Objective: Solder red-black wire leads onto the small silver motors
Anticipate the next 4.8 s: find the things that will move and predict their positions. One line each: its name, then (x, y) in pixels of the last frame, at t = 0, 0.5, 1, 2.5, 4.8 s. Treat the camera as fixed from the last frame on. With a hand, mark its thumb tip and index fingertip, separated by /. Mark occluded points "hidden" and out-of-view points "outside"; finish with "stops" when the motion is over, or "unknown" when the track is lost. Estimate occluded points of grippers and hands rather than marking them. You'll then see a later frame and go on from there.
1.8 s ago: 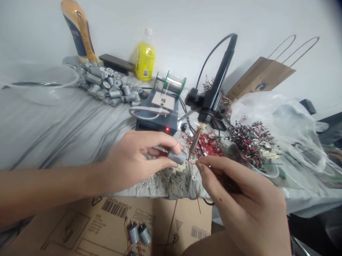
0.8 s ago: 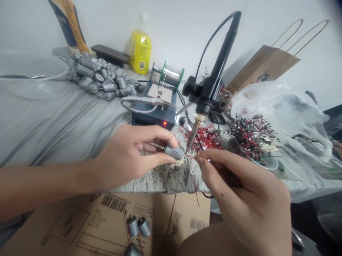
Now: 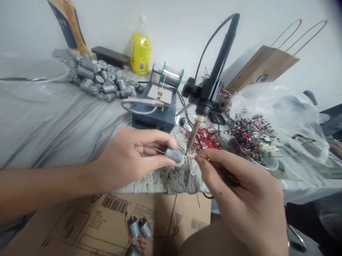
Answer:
small silver motor: (174, 155) (170, 151) (166, 148) (164, 145) hidden
left hand: (182, 163)/(175, 151) (178, 160)/(172, 149) (175, 149)/(169, 143) (168, 145)/(163, 138) unknown
right hand: (204, 160)/(196, 167) (210, 161)/(201, 166) (213, 178)/(211, 191) (252, 155)/(242, 157) (281, 155)/(284, 157)

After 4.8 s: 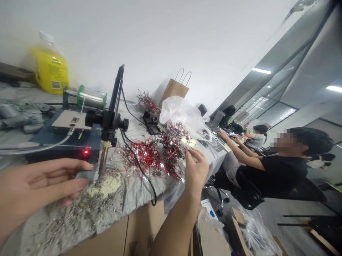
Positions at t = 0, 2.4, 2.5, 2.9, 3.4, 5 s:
red-black wire lead with small circuit board: hidden hidden (184, 144) (197, 144) (188, 152) hidden
right hand: (188, 148)/(190, 148) (187, 146)/(189, 148) (186, 146)/(188, 148) (196, 146)/(196, 147) (193, 158)/(192, 154) unknown

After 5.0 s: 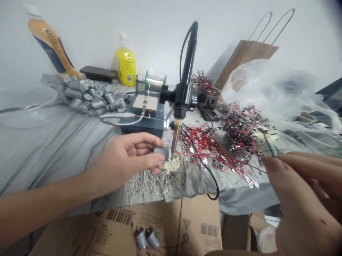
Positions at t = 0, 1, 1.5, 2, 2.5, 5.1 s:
small silver motor: (161, 153) (165, 151) (165, 152) (164, 153) (164, 154) (149, 163)
flexible metal solder feed tube: (112, 117) (112, 117) (112, 117) (112, 117) (112, 117) (122, 145)
left hand: (166, 157)/(161, 148) (169, 153)/(167, 143) (167, 152)/(166, 143) (168, 153)/(165, 144) (167, 154)/(165, 145) (119, 147)/(116, 163)

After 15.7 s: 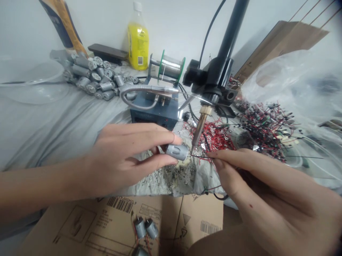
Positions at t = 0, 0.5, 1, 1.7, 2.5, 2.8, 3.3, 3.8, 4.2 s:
right hand: (222, 160)/(212, 163) (222, 163)/(215, 164) (225, 163)/(218, 164) (226, 161)/(219, 161) (221, 161)/(216, 161) (221, 162)/(216, 165) (222, 161)/(215, 165) (220, 163)/(212, 162) (217, 162)/(213, 161)

